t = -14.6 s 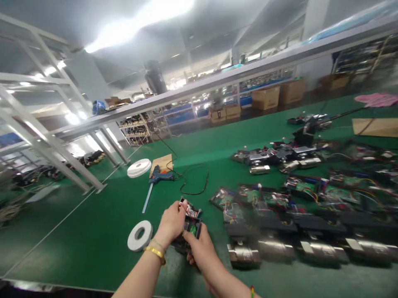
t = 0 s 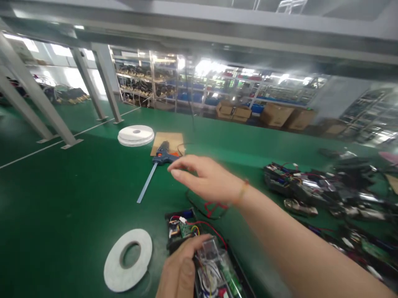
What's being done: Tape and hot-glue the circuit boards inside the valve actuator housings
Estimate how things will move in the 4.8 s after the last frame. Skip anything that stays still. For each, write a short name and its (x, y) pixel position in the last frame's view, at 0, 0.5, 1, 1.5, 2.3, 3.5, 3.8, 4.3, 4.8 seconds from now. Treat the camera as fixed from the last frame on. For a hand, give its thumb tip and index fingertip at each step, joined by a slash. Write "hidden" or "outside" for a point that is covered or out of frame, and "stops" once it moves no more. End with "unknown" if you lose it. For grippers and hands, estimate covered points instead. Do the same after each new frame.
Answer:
black valve actuator housing with circuit board and wires: (205, 258) (208, 279) (206, 271) (202, 271) (200, 266) (205, 269) (204, 279) (200, 283) (197, 284)
left hand: (189, 251)/(209, 238) (193, 246)/(203, 236) (212, 277)/(209, 229) (203, 264)/(196, 222) (197, 277)/(194, 218) (190, 272)/(183, 217) (188, 273)/(170, 213) outside/(203, 292) outside/(212, 267)
right hand: (173, 174)/(168, 174) (218, 290)/(199, 262) (213, 251)/(198, 230) (206, 248)/(193, 229) (202, 244)/(189, 226) (210, 260)/(199, 236) (209, 269)/(197, 245) (209, 258)/(197, 235) (206, 266)/(194, 245)

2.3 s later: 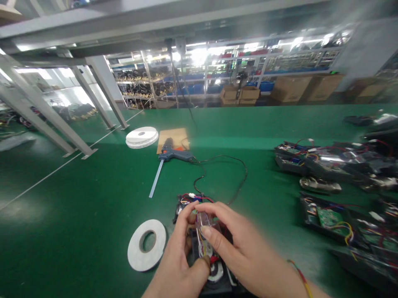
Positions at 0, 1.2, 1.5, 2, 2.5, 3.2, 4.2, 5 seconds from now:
black valve actuator housing with circuit board and wires: (205, 247) (208, 249) (209, 258) (204, 260) (202, 262) (199, 263) (192, 268) (194, 255)
left hand: (205, 257)/(198, 206) (198, 253)/(185, 205) (195, 253)/(174, 203) (201, 288)/(208, 268) outside/(218, 248) outside/(182, 240) outside/(183, 237) (193, 226)/(198, 231)
right hand: (204, 227)/(190, 212) (210, 240)/(199, 220) (209, 248)/(197, 228) (210, 238)/(198, 220) (208, 246)/(195, 228) (206, 267)/(194, 247) outside/(195, 281) outside/(193, 288)

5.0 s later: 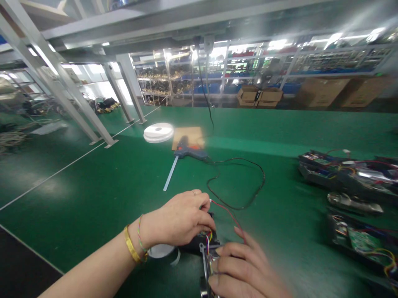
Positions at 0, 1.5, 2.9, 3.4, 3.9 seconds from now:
black valve actuator housing with circuit board and wires: (210, 253) (206, 276) (222, 268) (231, 274) (233, 278)
left hand: (209, 225)/(213, 231) (192, 224)/(196, 228) unknown
right hand: outside/(210, 285) outside/(224, 287) outside/(235, 276) outside/(242, 259) outside/(236, 279)

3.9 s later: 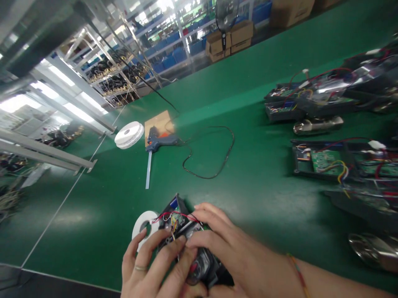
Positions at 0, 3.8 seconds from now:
black valve actuator housing with circuit board and wires: (190, 245) (205, 250)
right hand: (202, 293)/(188, 247) (212, 249)/(214, 225)

